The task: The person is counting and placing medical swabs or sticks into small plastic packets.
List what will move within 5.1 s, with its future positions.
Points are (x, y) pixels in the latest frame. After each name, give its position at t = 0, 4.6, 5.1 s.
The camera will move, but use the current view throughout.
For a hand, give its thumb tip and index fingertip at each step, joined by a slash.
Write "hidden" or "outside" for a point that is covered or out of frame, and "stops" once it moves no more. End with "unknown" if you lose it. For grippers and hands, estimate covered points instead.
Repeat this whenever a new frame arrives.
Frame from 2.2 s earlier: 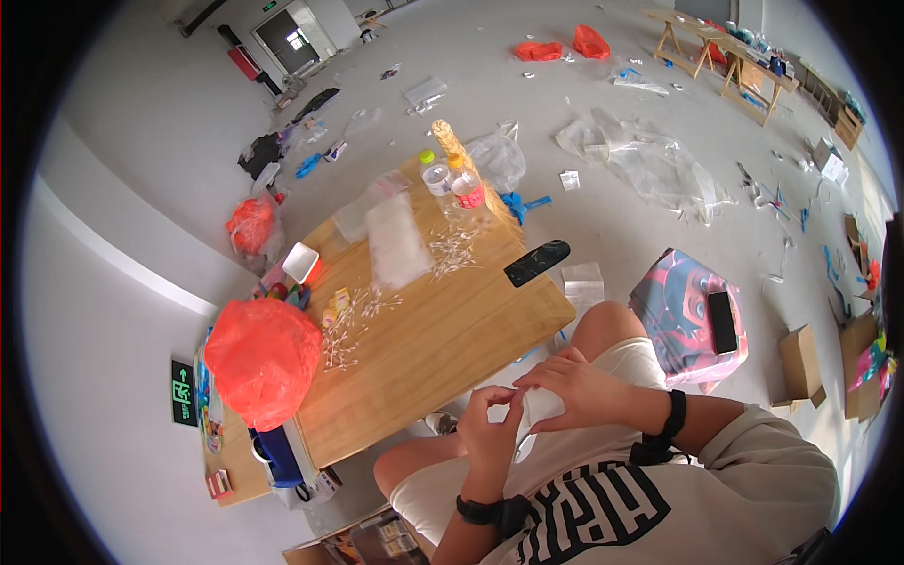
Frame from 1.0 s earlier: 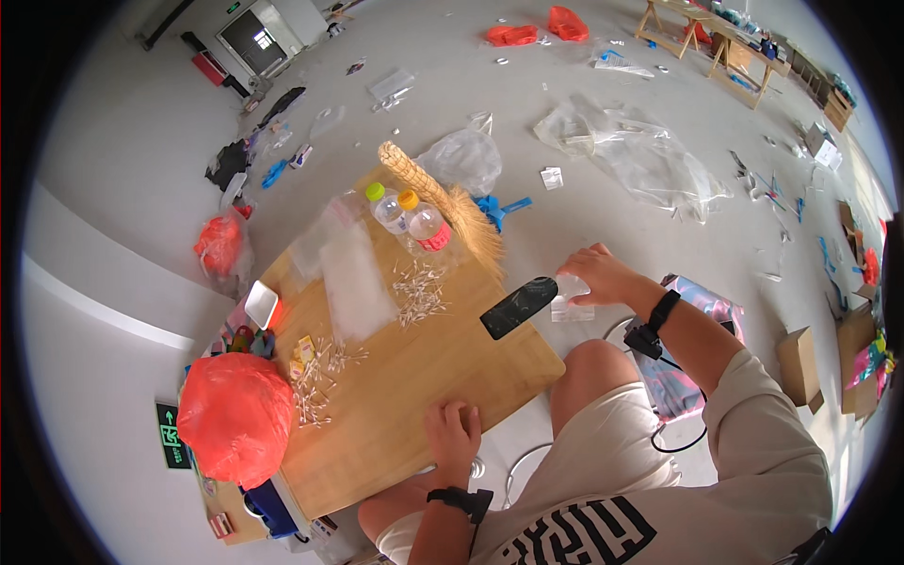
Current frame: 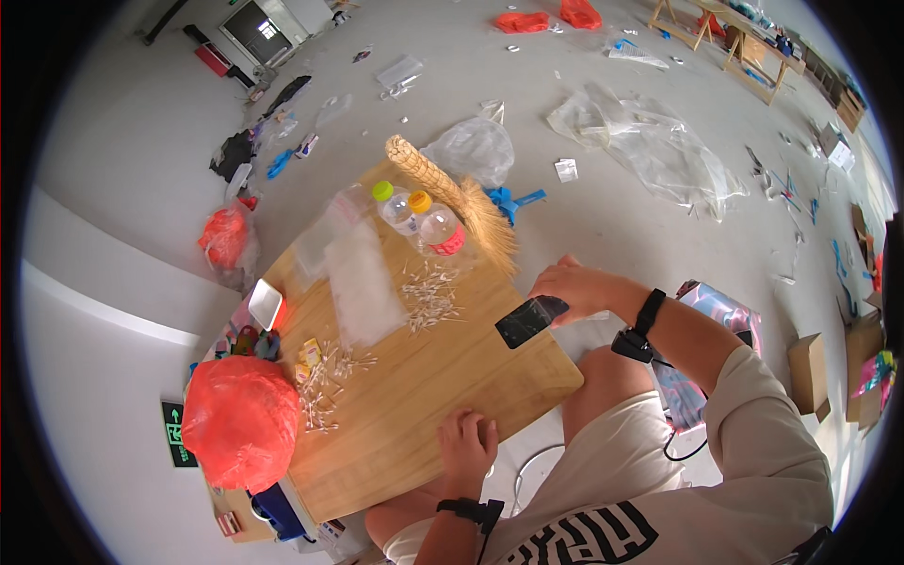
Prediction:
left hand: (491, 424)/(479, 418) (377, 470)/(384, 469) (377, 471)/(382, 469)

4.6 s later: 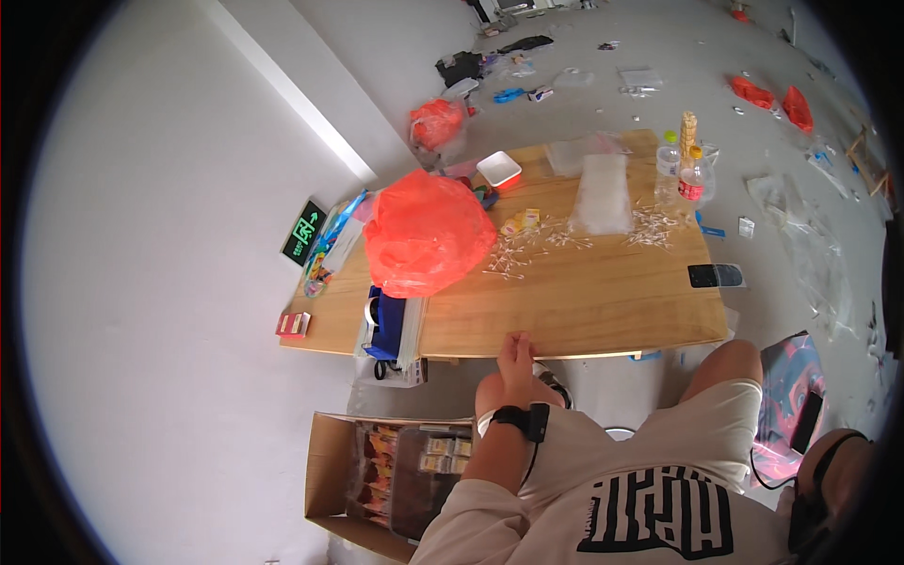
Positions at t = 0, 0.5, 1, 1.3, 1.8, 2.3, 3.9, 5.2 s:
left hand: (524, 333)/(528, 336) (521, 335)/(525, 337) (521, 330)/(525, 332) (508, 296)/(508, 295) (544, 227)/(557, 225) (589, 214)/(601, 217) (545, 269)/(545, 274) (604, 286)/(604, 288)

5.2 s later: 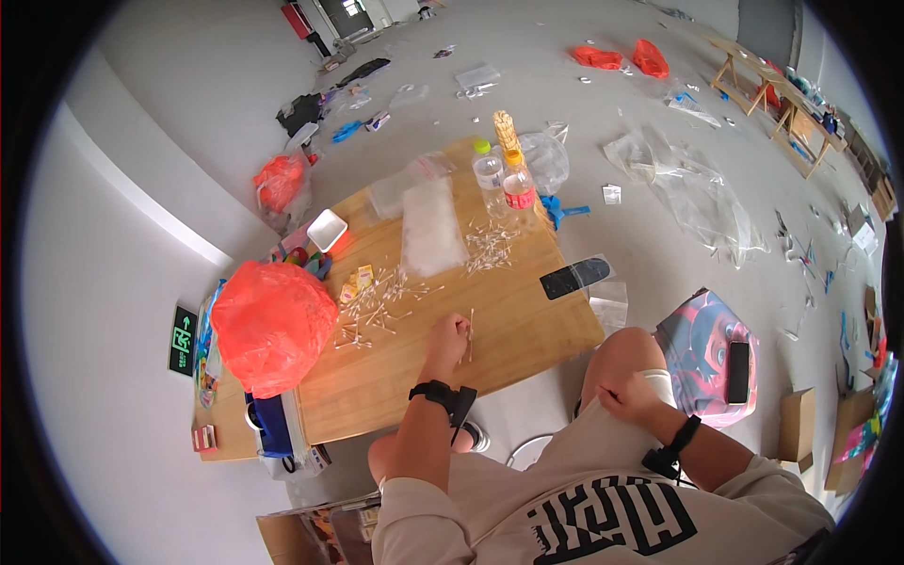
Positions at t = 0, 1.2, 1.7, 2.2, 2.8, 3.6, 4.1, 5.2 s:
white-tipped cotton swab: hidden hidden (435, 291) (468, 317) (477, 339) stops
left hand: (461, 321)/(463, 323) (471, 343)/(467, 337) (427, 305)/(423, 296) (460, 322)/(455, 322) (448, 326)/(448, 323) (390, 295)/(386, 291) (383, 301)/(379, 298) (392, 313)/(385, 311)
right hand: (601, 396)/(602, 395) (602, 395)/(604, 395) (605, 398)/(604, 399) (601, 399)/(601, 400) (587, 395)/(596, 398) (592, 375)/(600, 383) stops

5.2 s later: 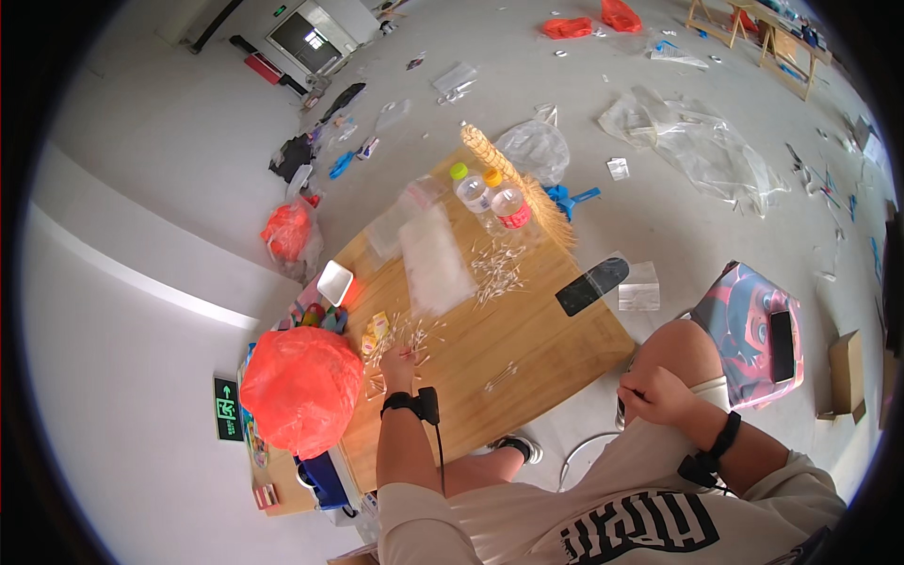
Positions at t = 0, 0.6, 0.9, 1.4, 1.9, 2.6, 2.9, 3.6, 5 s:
white-tipped cotton swab: hidden hidden (454, 346) (492, 358) (492, 358) (492, 358) (498, 360) hidden hidden
white-tipped cotton swab: hidden hidden hidden hidden (437, 347) (482, 352) (492, 359) hidden hidden
white-tipped cotton swab: hidden hidden hidden hidden hidden hidden hidden (416, 341) (476, 335)
left hand: (417, 351)/(410, 350) (413, 351)/(409, 353) (451, 355)/(447, 355) (471, 348)/(469, 347) (442, 347)/(439, 355) (478, 350)/(478, 348) (487, 357)/(490, 353) (415, 343)/(411, 336) (464, 347)/(460, 345)

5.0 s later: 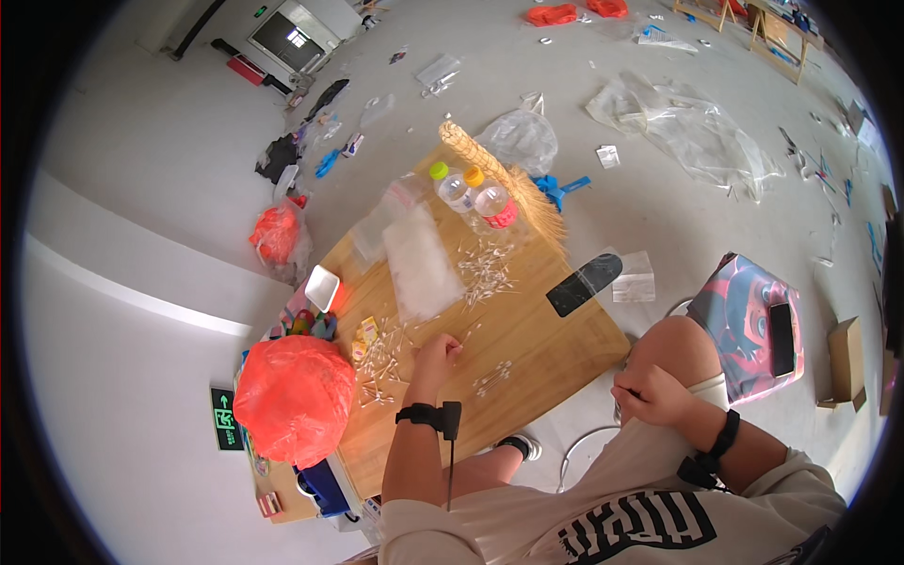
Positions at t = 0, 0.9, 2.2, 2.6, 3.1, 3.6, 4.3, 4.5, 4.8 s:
left hand: (457, 348)/(453, 346) (451, 373)/(448, 370) (458, 377)/(453, 373) (468, 369)/(464, 365) (468, 332)/(463, 330) (435, 353)/(437, 347) (430, 389)/(427, 385) (435, 387)/(431, 382) (440, 388)/(437, 382)

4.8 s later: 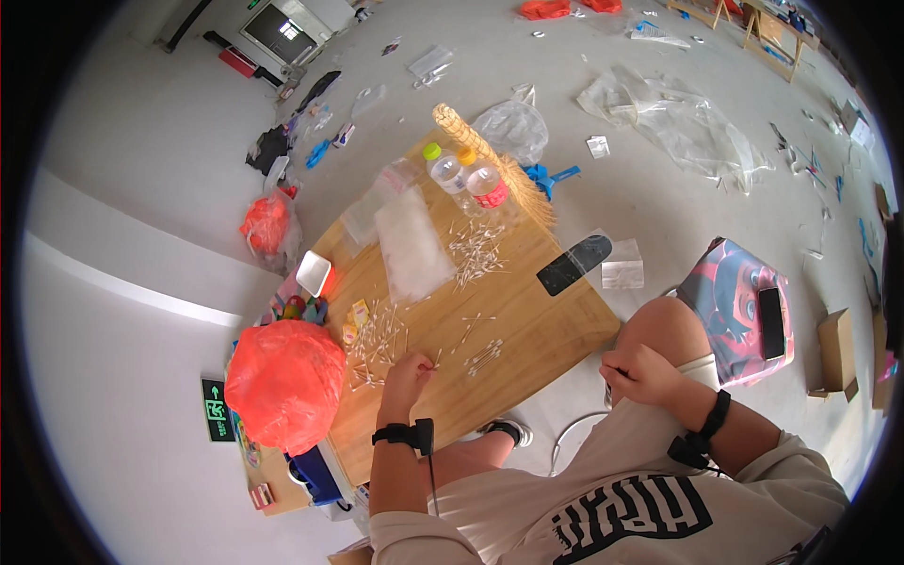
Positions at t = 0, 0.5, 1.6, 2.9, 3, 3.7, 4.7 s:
white-tipped cotton swab: (470, 326) (470, 326) (470, 326) (471, 321) (471, 319) (475, 327) (473, 355)
white-tipped cotton swab: (429, 369) (456, 293) hidden hidden hidden hidden hidden
left hand: (431, 371)/(427, 366) (449, 311)/(443, 309) (398, 324)/(391, 331) (460, 321)/(457, 317) (459, 321)/(455, 317) (463, 324)/(464, 323) (463, 353)/(460, 339)

